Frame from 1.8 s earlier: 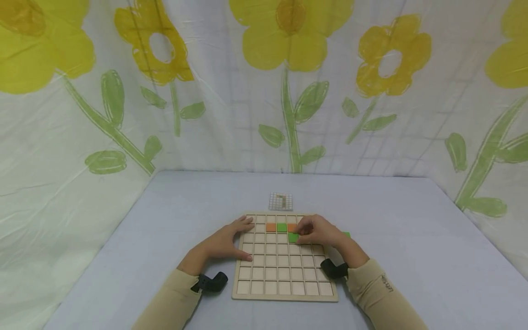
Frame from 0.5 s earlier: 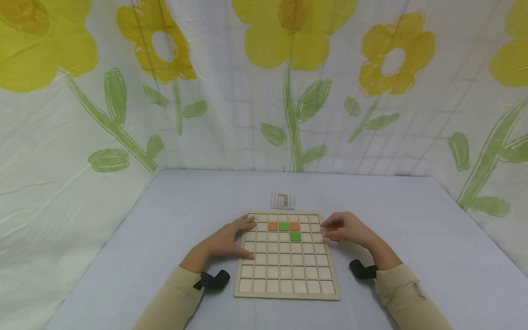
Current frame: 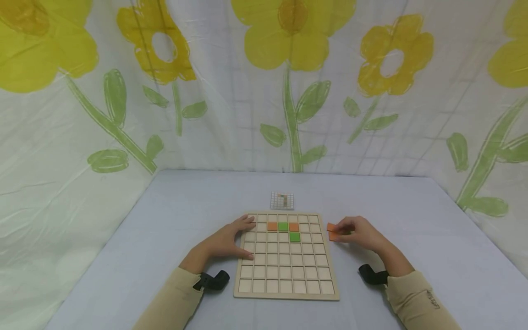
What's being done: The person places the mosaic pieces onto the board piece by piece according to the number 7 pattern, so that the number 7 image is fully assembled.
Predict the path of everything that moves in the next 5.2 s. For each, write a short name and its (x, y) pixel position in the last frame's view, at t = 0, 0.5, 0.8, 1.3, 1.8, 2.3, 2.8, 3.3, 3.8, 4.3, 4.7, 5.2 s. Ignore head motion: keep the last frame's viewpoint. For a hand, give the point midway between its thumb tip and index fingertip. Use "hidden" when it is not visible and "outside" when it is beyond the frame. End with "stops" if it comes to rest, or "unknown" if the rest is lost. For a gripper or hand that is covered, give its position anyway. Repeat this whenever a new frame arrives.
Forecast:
orange square tile: (333, 237) (334, 237) (334, 237) (328, 236) (318, 238) (302, 238) (295, 241) (295, 246) stops
right hand: (331, 237) (333, 238) (332, 239) (327, 236) (315, 239) (299, 239) (293, 241) (294, 248) (294, 248) (297, 247) (311, 237) (331, 237)

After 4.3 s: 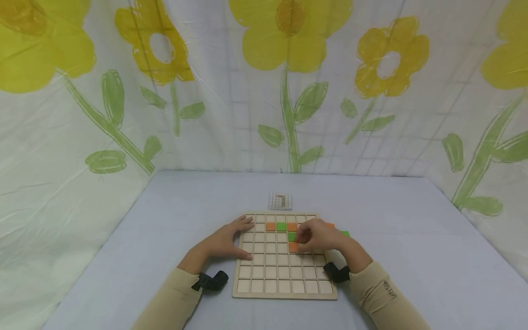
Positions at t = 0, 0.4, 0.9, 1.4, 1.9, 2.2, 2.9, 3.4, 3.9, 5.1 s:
green square tile: (346, 235) (346, 235) (346, 235) (346, 235) (344, 236) (343, 235) (330, 239) (317, 241) (304, 248) (295, 259)
right hand: (295, 247) (309, 237) (329, 237) (340, 236) (342, 237) (342, 237) (328, 240) (316, 243) (302, 249) (293, 260)

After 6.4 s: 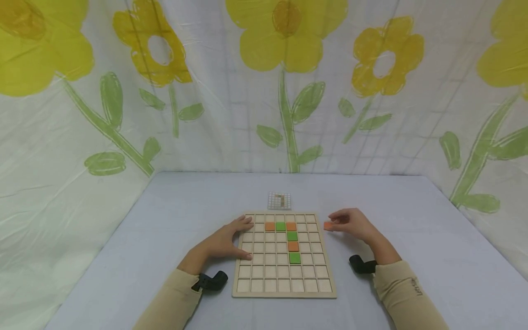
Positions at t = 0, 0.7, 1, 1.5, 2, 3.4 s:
orange square tile: (328, 225) (328, 226) (328, 226) (325, 229) (317, 237) (296, 270)
right hand: (326, 223) (327, 227) (328, 228) (323, 230) (316, 239) (293, 273)

